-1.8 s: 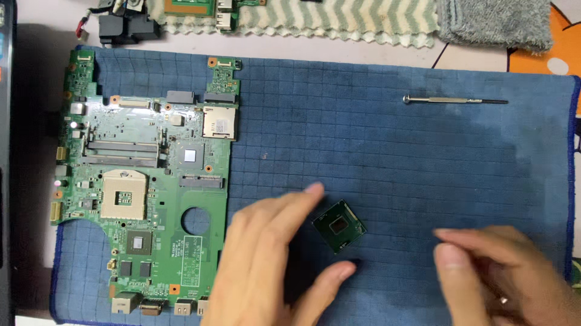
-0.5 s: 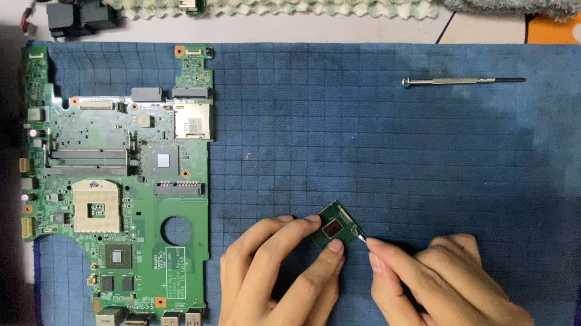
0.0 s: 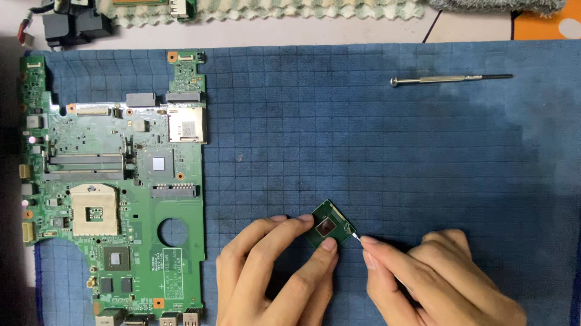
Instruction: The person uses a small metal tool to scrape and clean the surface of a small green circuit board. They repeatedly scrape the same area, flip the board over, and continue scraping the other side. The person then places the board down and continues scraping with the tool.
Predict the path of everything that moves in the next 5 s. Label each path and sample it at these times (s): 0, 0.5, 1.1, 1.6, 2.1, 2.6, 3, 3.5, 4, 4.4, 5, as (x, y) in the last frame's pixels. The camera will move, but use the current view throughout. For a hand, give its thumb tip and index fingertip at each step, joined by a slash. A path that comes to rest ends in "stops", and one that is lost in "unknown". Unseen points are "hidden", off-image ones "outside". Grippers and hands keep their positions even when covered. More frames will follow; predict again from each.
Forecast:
left hand: (331, 247)/(333, 243) (332, 248)/(333, 242) (331, 247)/(334, 241) (330, 246)/(334, 242) (328, 247)/(334, 244) (328, 246)/(334, 243) (321, 249)/(337, 235) stops

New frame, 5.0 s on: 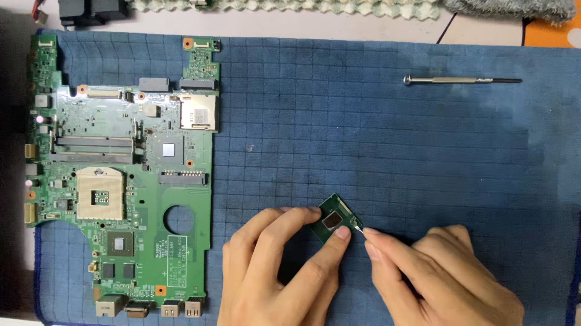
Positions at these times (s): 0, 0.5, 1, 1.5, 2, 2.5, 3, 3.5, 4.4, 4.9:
small green CPU chip: (333, 220) (334, 221) (333, 220) (335, 220) (334, 220) (332, 200) (325, 180) (387, 239) (412, 245) (404, 255)
small metal scraping screwdriver: (360, 230) (360, 232) (359, 229) (362, 232) (365, 227) (408, 204) hidden hidden (424, 223) (424, 223)
left hand: (327, 240)/(346, 228) (327, 243)/(346, 229) (328, 240)/(346, 228) (330, 242)/(346, 228) (330, 241)/(347, 230) (335, 239)/(327, 206) (330, 186)/(312, 185) (416, 254)/(403, 226) (410, 260)/(419, 243) (398, 260)/(405, 251)
right hand: (377, 234)/(366, 232) (379, 239)/(369, 232) (376, 232)/(366, 229) (379, 233)/(370, 232) (384, 229)/(372, 229) (405, 216)/(398, 186) (410, 244)/(409, 210) (414, 259)/(410, 237) (416, 265)/(417, 260) (411, 272)/(408, 260)

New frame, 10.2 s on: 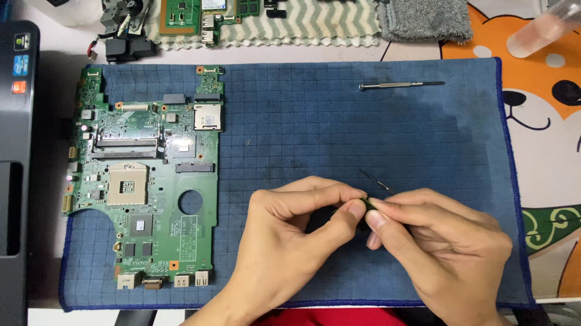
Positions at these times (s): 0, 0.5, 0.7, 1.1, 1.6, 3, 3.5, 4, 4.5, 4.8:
left hand: (359, 209)/(369, 198) (384, 246)/(370, 199) (378, 230)/(368, 200) (365, 211)/(369, 204) (363, 205)/(373, 197) (367, 207)/(370, 207) (361, 213)/(368, 200) (367, 214)/(367, 204) (366, 209)/(373, 197) (367, 215)/(372, 196)

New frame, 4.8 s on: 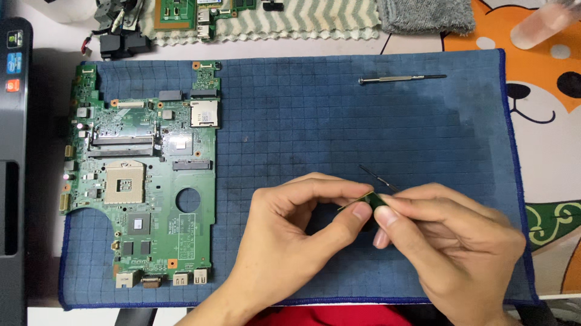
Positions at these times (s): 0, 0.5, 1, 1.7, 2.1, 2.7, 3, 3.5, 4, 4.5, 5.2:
small green CPU chip: (371, 203) (369, 207) (368, 207) (371, 206) (367, 212) (369, 210) (369, 209) (370, 207) (370, 211) stops
left hand: (367, 212)/(371, 192) (364, 209)/(365, 203) (365, 211)/(365, 206) (366, 210)/(366, 205) (360, 208)/(367, 202) (360, 205)/(370, 201) (361, 207)/(369, 199) (369, 216)/(368, 206) (360, 208)/(370, 200) (371, 224)/(368, 199) (362, 211)/(367, 206)

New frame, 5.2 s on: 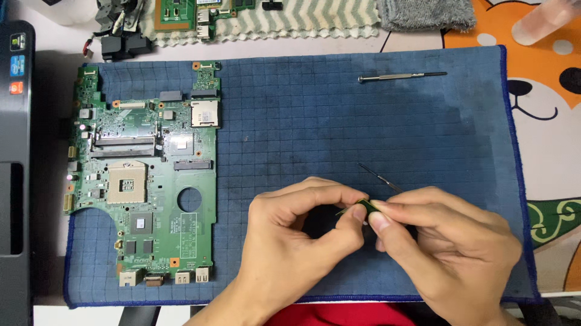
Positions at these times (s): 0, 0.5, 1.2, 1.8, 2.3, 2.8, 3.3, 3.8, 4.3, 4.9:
small green CPU chip: (365, 208) (366, 207) (366, 206) (373, 204) (366, 208) (371, 209) (366, 209) (373, 204) (367, 204) (331, 186)
left hand: (362, 209)/(366, 204) (360, 207)/(368, 197) (357, 203)/(368, 195) (365, 207)/(369, 198) (357, 204)/(370, 197) (363, 206)/(371, 199) (351, 201)/(371, 190) (368, 216)/(361, 185) (379, 235)/(367, 172) (345, 208)/(332, 162)
right hand: (378, 215)/(376, 209) (378, 212)/(376, 206) (374, 212)/(374, 206) (377, 213)/(377, 208) (373, 218)/(371, 210) (377, 216)/(375, 208) (381, 213)/(380, 207) (381, 218)/(380, 212) (386, 214)/(385, 203) (379, 180)/(386, 181)

